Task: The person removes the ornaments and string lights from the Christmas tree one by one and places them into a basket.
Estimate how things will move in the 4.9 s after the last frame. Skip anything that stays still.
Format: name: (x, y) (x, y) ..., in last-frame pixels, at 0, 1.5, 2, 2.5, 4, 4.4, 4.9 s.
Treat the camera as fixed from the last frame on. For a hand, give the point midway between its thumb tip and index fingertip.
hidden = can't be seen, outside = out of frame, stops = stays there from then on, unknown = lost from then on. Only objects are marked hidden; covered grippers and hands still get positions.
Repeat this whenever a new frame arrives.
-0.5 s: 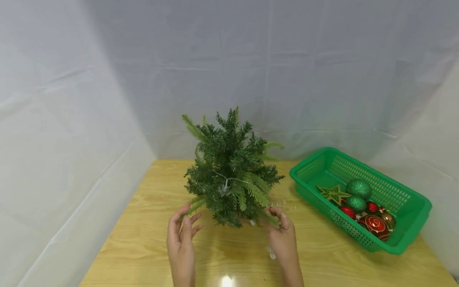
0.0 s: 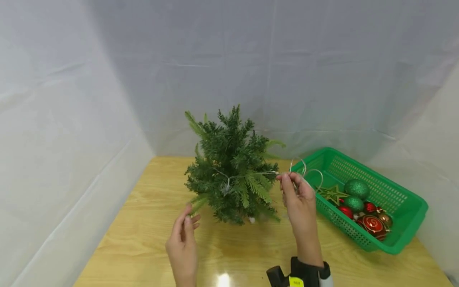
small artificial Christmas tree: (231, 169) (247, 160) (246, 157) (246, 157) (247, 158) stops
white string lights with battery box: (296, 177) (270, 203) (248, 182) (246, 200) (273, 200) (278, 202) (286, 207)
left hand: (187, 209) (231, 215) (243, 225) (248, 219) (203, 143) (198, 150) (196, 164)
right hand: (272, 177) (248, 200) (220, 185) (224, 199) (257, 201) (261, 204) (272, 205)

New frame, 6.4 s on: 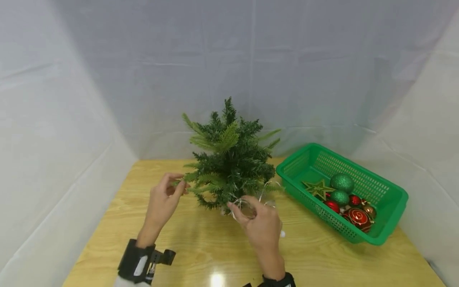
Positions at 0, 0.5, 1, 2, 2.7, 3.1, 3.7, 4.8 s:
white string lights with battery box: (257, 203) (253, 205) (256, 208) (262, 237) (250, 237) (275, 210) (257, 230) (237, 246)
left hand: (181, 178) (181, 180) (183, 186) (183, 186) (184, 189) (183, 188) (186, 190) (187, 191)
right hand: (232, 198) (233, 204) (235, 208) (244, 247) (228, 238) (269, 212) (245, 231) (228, 253)

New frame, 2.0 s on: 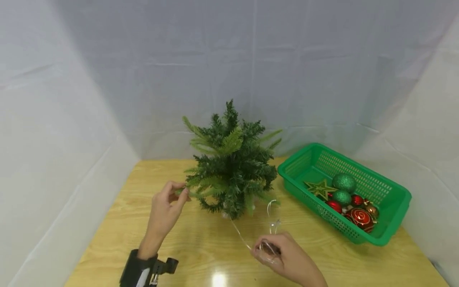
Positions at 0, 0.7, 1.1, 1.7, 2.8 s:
white string lights with battery box: (264, 238) (252, 237) (277, 211) (258, 231) (239, 246)
right hand: (246, 247) (230, 238) (270, 213) (246, 232) (230, 254)

